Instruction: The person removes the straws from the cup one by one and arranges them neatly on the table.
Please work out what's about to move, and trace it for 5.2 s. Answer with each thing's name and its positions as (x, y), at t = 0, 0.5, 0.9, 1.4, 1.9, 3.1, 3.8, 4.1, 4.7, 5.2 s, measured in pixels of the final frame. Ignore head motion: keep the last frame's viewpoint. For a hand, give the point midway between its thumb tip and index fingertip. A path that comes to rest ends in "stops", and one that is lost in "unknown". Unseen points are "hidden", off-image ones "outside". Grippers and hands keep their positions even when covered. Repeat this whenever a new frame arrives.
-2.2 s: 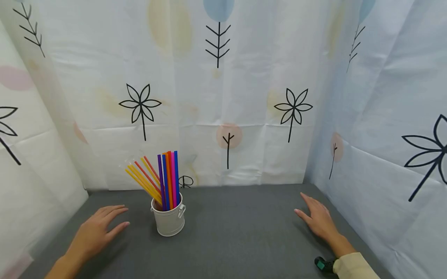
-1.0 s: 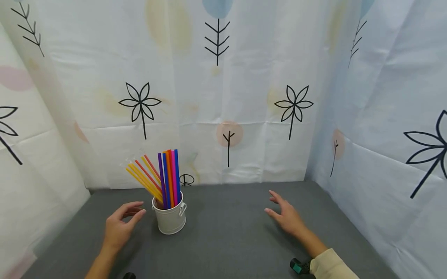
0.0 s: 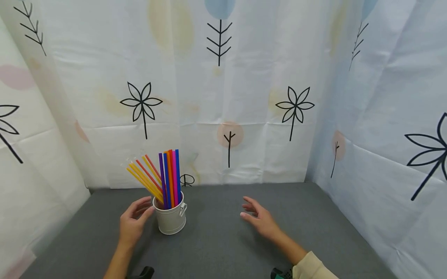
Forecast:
left hand: (148, 203) (153, 205) (157, 205) (161, 206) stops
right hand: (241, 207) (225, 207) (215, 203) (205, 199) (198, 195) (177, 188) stops

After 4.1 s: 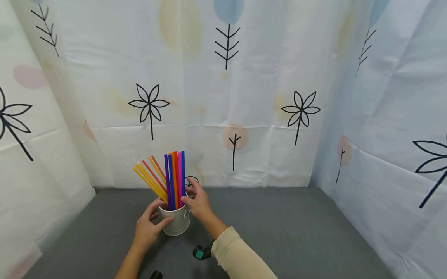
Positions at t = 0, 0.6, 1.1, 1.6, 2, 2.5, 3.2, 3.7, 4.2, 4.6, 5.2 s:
thick blue straw: (184, 184) (184, 184) (184, 185) (184, 186) (187, 184) (193, 174) (206, 168) (214, 175) (221, 183) (222, 192) (218, 204)
right hand: (182, 188) (183, 189) (183, 189) (184, 189) (185, 187) (190, 177) (207, 162) (213, 168) (218, 177) (220, 186) (215, 198)

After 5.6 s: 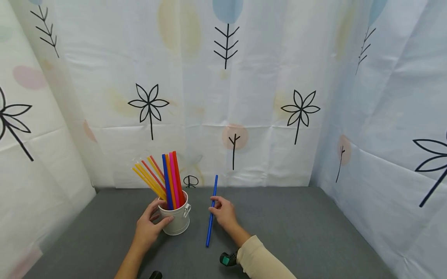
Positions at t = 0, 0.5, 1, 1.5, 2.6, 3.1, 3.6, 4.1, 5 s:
thick blue straw: (212, 211) (208, 218) (205, 221) (203, 221) (198, 219) stops
right hand: (209, 205) (204, 211) (202, 214) (204, 215) (195, 218) (194, 215) stops

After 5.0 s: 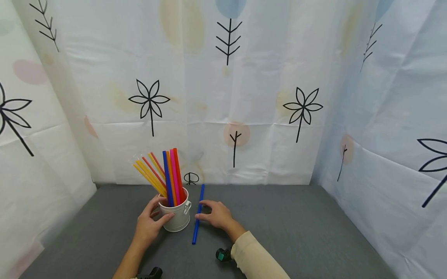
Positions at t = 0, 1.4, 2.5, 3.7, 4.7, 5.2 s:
thick red-orange straw: (180, 181) (180, 181) (180, 181) (180, 182) (194, 170) (197, 163)
right hand: (196, 211) (199, 195) (176, 190) (174, 192) (184, 182) (186, 176)

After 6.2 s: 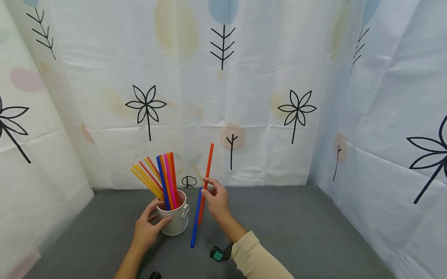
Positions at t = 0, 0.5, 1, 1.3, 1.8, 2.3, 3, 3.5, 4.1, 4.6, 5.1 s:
thick red-orange straw: (206, 184) (214, 195) (218, 202) (216, 208) (210, 215) (210, 216) (209, 216) (203, 216) stops
right hand: (201, 185) (209, 193) (213, 201) (212, 206) (205, 212) (204, 213) stops

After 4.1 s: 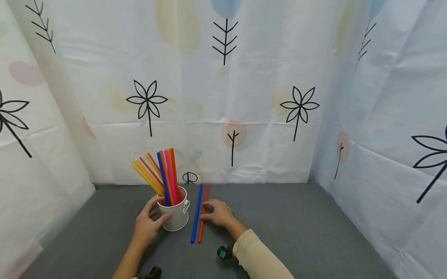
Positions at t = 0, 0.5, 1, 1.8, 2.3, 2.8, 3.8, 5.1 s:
right hand: (200, 212) (201, 211) (201, 210) (205, 205) (204, 199) (194, 189) (174, 191) (169, 196)

